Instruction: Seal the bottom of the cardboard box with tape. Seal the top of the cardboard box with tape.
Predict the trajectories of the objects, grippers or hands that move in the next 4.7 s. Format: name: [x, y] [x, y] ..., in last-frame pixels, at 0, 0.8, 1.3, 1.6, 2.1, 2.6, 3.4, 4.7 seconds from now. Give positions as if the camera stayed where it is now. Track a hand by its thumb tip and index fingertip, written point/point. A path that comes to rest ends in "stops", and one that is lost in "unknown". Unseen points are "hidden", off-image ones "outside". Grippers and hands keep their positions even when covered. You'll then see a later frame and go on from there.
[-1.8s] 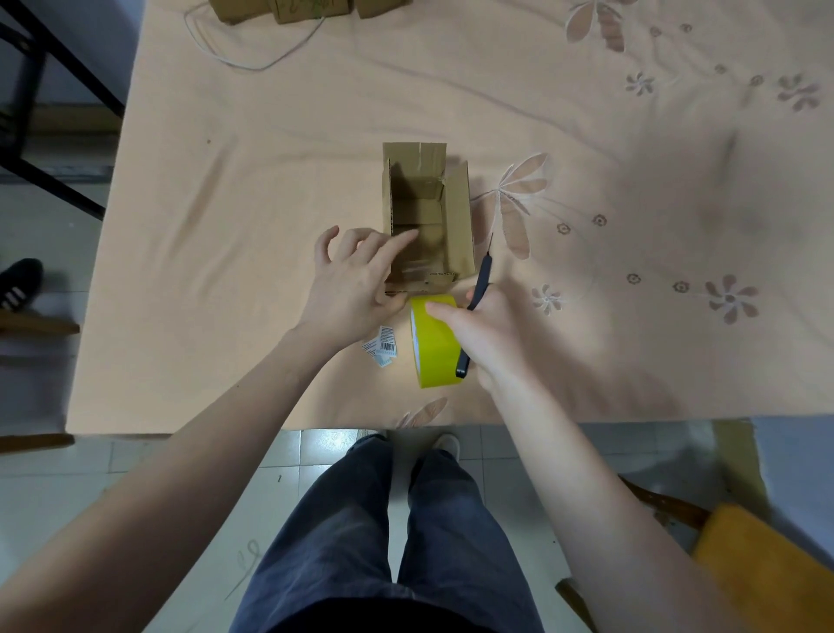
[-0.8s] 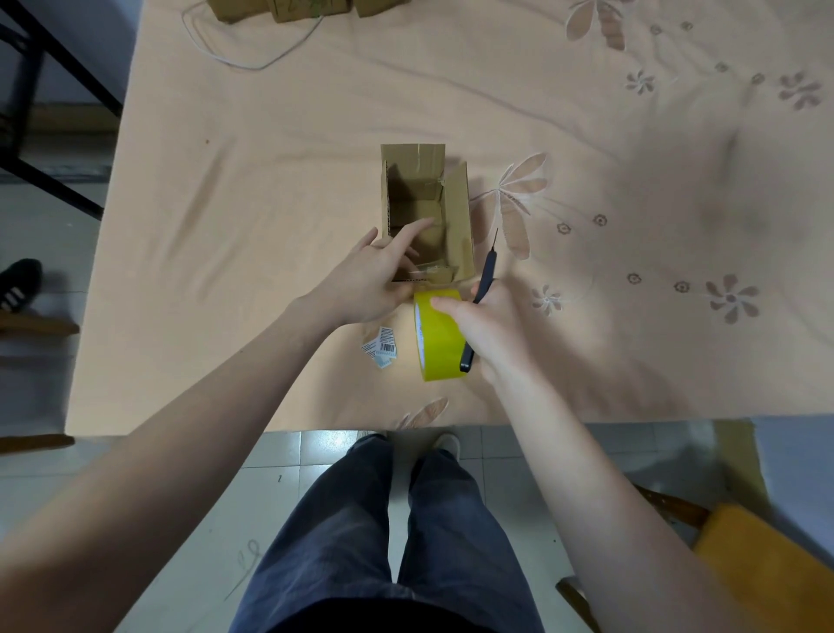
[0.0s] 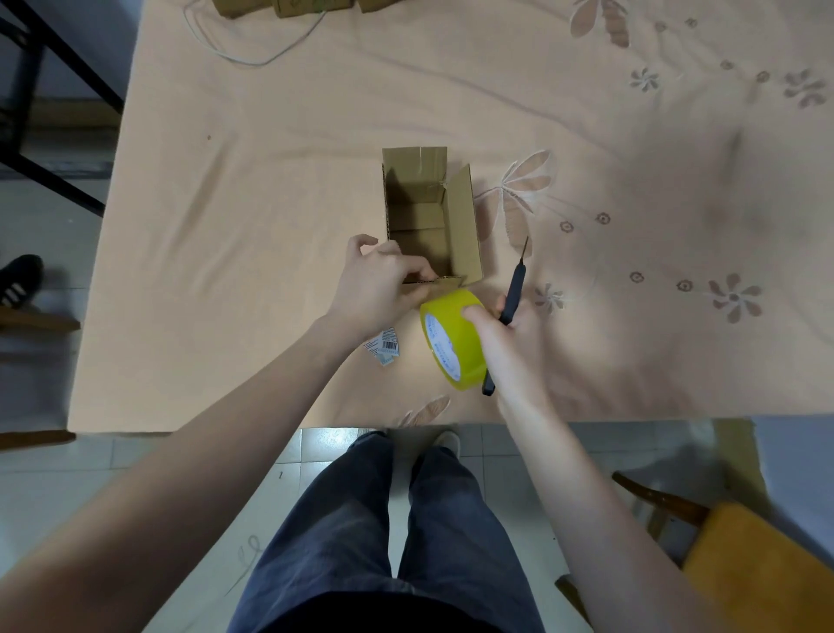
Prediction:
small brown cardboard box: [429, 226] [410, 230] [410, 230] [410, 230] [410, 230] [412, 228] [409, 220] [427, 211]
yellow tape roll: [455, 338] [484, 352] [473, 337] [485, 388] [481, 354] [473, 351] [470, 342] [452, 310]
black utility knife: [507, 315] [538, 344] [533, 323] [511, 319] [496, 277] [492, 274] [489, 274] [493, 306]
left hand: [432, 279]/[430, 278] [424, 307]/[447, 280] [448, 290]/[440, 302] [435, 268]/[423, 285] [429, 258]/[427, 264] [438, 276]/[434, 272] [433, 290]/[454, 268] [448, 246]/[442, 254]
right hand: [469, 308]/[499, 321] [490, 339]/[520, 355] [473, 330]/[505, 338] [467, 315]/[509, 336] [454, 293]/[481, 287] [454, 291]/[483, 285] [442, 280]/[470, 280] [451, 301]/[486, 303]

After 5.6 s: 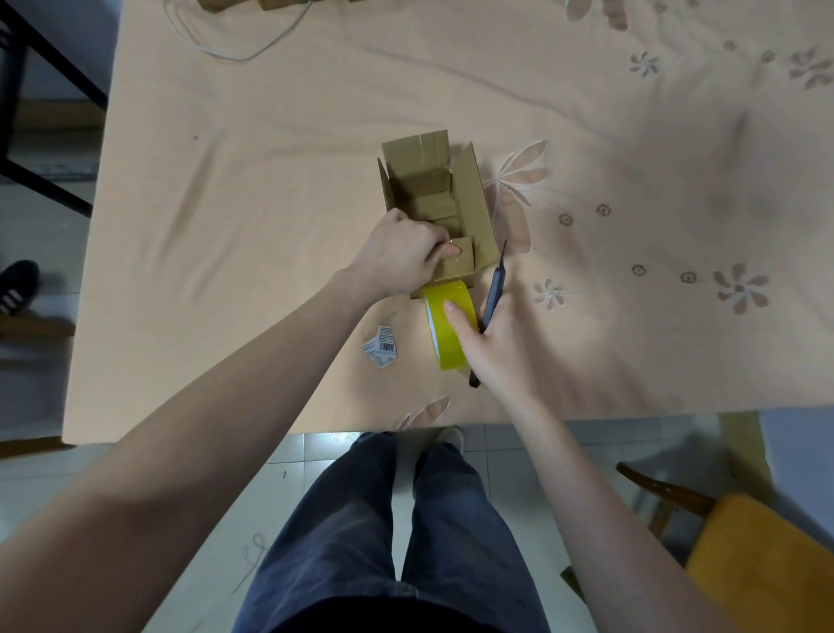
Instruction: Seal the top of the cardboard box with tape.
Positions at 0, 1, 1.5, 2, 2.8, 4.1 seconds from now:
small brown cardboard box: [438, 214] [430, 211] [424, 210] [428, 205] [443, 202] [421, 205]
black utility knife: [489, 311] [494, 309] [493, 306] [486, 287] [479, 278] [488, 288]
left hand: [456, 236]/[441, 246] [445, 241]/[431, 250] [430, 249]/[423, 246] [433, 228]/[435, 227] [447, 232]/[455, 225] [422, 223]/[424, 220]
right hand: [445, 300]/[480, 315] [448, 304]/[489, 314] [447, 301]/[487, 312] [442, 287]/[477, 290] [464, 271]/[474, 277] [440, 291]/[473, 292]

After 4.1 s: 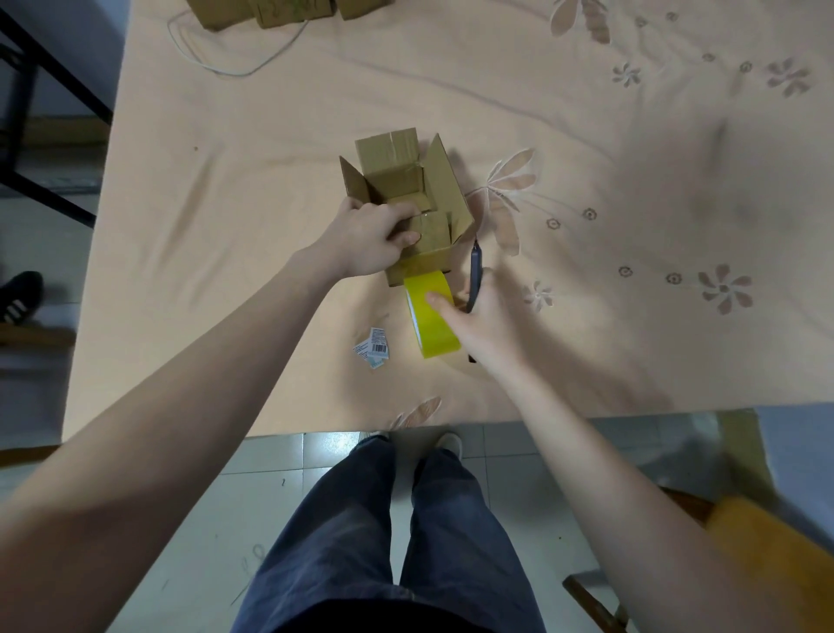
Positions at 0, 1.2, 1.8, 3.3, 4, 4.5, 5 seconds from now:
small brown cardboard box: [409, 209] [402, 222] [421, 226] [428, 244] stops
yellow tape roll: [433, 315] [465, 308] [490, 286] [482, 292] [495, 350] [474, 385] [463, 379]
black utility knife: [474, 287] [509, 284] [549, 271] [541, 277] [529, 289] [516, 329] [501, 324]
left hand: [410, 226]/[413, 224] [395, 278]/[392, 248] [373, 260]/[408, 274] [470, 241]/[473, 241] [454, 222]/[457, 236] [442, 264]/[448, 262] [432, 270]/[419, 242]
right hand: [428, 291]/[460, 292] [464, 293]/[494, 288] [492, 278]/[529, 274] [482, 296]/[510, 279] [474, 296]/[518, 301] [468, 318]/[507, 346] [457, 319]/[491, 334]

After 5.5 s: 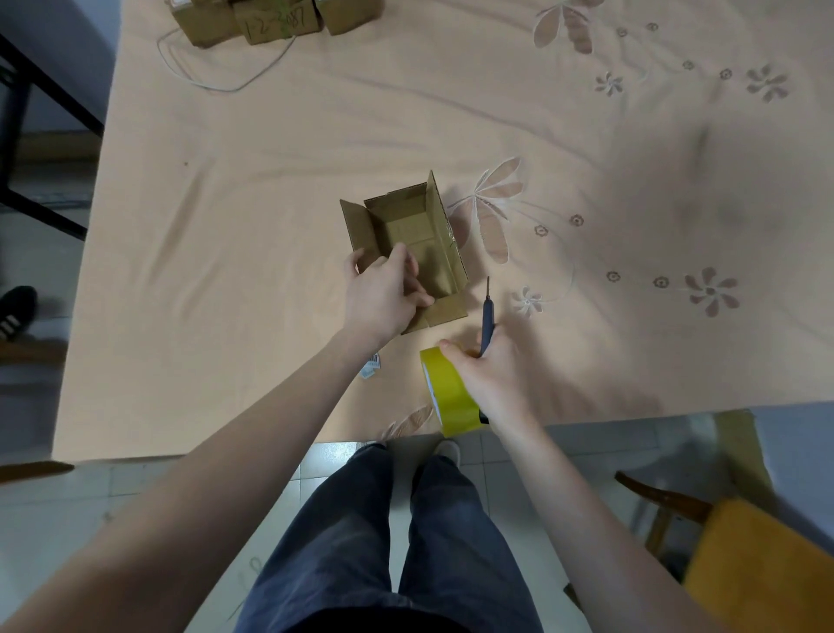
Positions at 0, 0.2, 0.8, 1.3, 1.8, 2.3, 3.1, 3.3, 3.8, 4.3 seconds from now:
small brown cardboard box: [410, 256] [412, 257] [411, 253] [424, 249] [430, 253] [433, 249] [443, 248] stops
yellow tape roll: [452, 390] [453, 389] [447, 382] [451, 364] [451, 351] [453, 342] [459, 352] stops
black utility knife: [487, 337] [490, 338] [485, 332] [489, 321] [501, 304] [507, 329] [498, 303] [497, 303] [506, 318] [480, 296]
left hand: [422, 292]/[409, 274] [436, 295]/[409, 278] [385, 328]/[431, 295] [422, 305]/[442, 291] [440, 305]/[454, 310] [441, 279]/[435, 292] [452, 254]/[446, 270] [453, 253]/[450, 267] [455, 256]/[454, 269] [453, 256]/[443, 274]
right hand: [442, 335]/[477, 347] [444, 335]/[475, 347] [439, 332]/[471, 341] [444, 319]/[476, 333] [450, 299]/[490, 305] [468, 311]/[488, 328] [457, 306]/[494, 297] [452, 310]/[490, 300] [495, 313]/[514, 329] [465, 293]/[497, 297]

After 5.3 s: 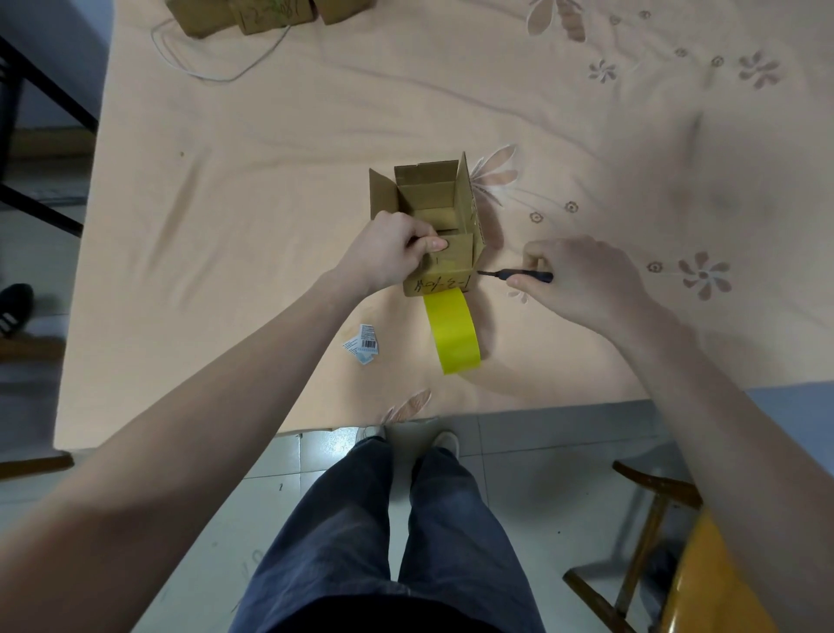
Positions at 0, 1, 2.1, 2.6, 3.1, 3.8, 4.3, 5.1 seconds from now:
small brown cardboard box: [430, 228] [424, 225] [396, 229] [416, 240] [430, 222] [430, 267] [439, 257] [434, 258]
yellow tape roll: [452, 330] [449, 328] [473, 316] [506, 303] [523, 281] [524, 252] [502, 271] [517, 238]
black utility knife: [521, 275] [493, 302] [525, 292] [553, 281] [568, 270] [563, 232] [533, 240] [562, 201]
left hand: [439, 237]/[431, 257] [433, 247]/[425, 258] [411, 255]/[398, 268] [365, 261]/[400, 272] [406, 275]/[402, 238] [384, 297]/[399, 260] [407, 298]/[403, 256] [413, 267]/[376, 244]
right hand: [506, 274]/[539, 281] [444, 301]/[468, 299] [485, 282]/[512, 297] [515, 278]/[528, 291] [529, 268]/[545, 265] [533, 252]/[541, 221] [507, 258]/[518, 245] [521, 217]/[536, 202]

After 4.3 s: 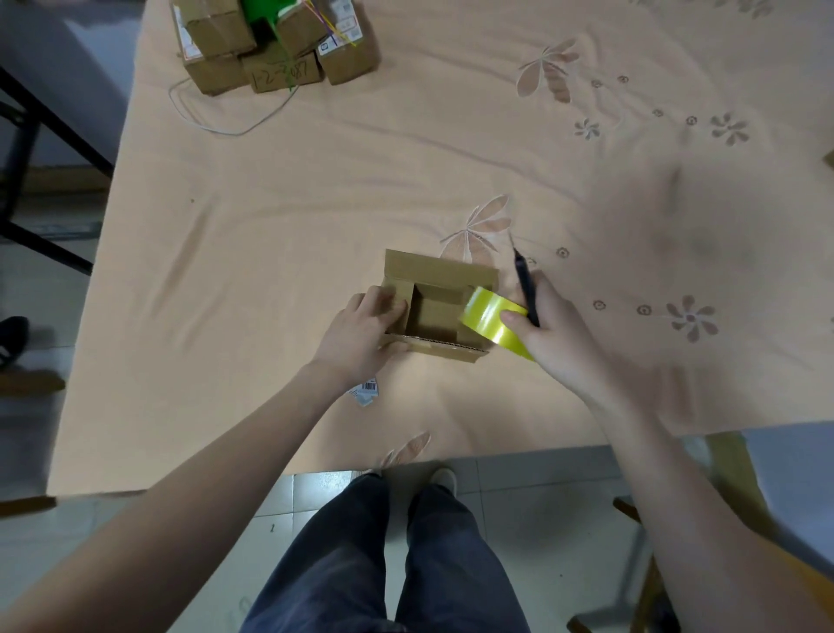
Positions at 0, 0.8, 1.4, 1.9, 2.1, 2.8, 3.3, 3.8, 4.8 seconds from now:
small brown cardboard box: [439, 308] [436, 309] [432, 321] [421, 322] [435, 329] stops
yellow tape roll: [499, 322] [515, 295] [461, 318] [434, 309] [425, 309] [424, 311] [430, 321] [487, 325] [545, 338]
black utility knife: [528, 291] [554, 259] [497, 275] [447, 264] [440, 268] [449, 269] [442, 258] [497, 245] [533, 264]
left hand: [407, 342]/[403, 301] [413, 311]/[377, 289] [406, 316]/[395, 308] [376, 279]/[401, 303] [405, 290]/[408, 306] [377, 284]/[378, 292] [370, 307]/[371, 302] [353, 285]/[373, 276] [368, 282]/[376, 297]
right hand: [504, 308]/[514, 296] [516, 271]/[530, 260] [463, 290]/[471, 277] [430, 285]/[442, 279] [424, 290]/[437, 284] [418, 291]/[441, 269] [401, 291]/[440, 276] [442, 286]/[491, 271] [501, 303]/[547, 286]

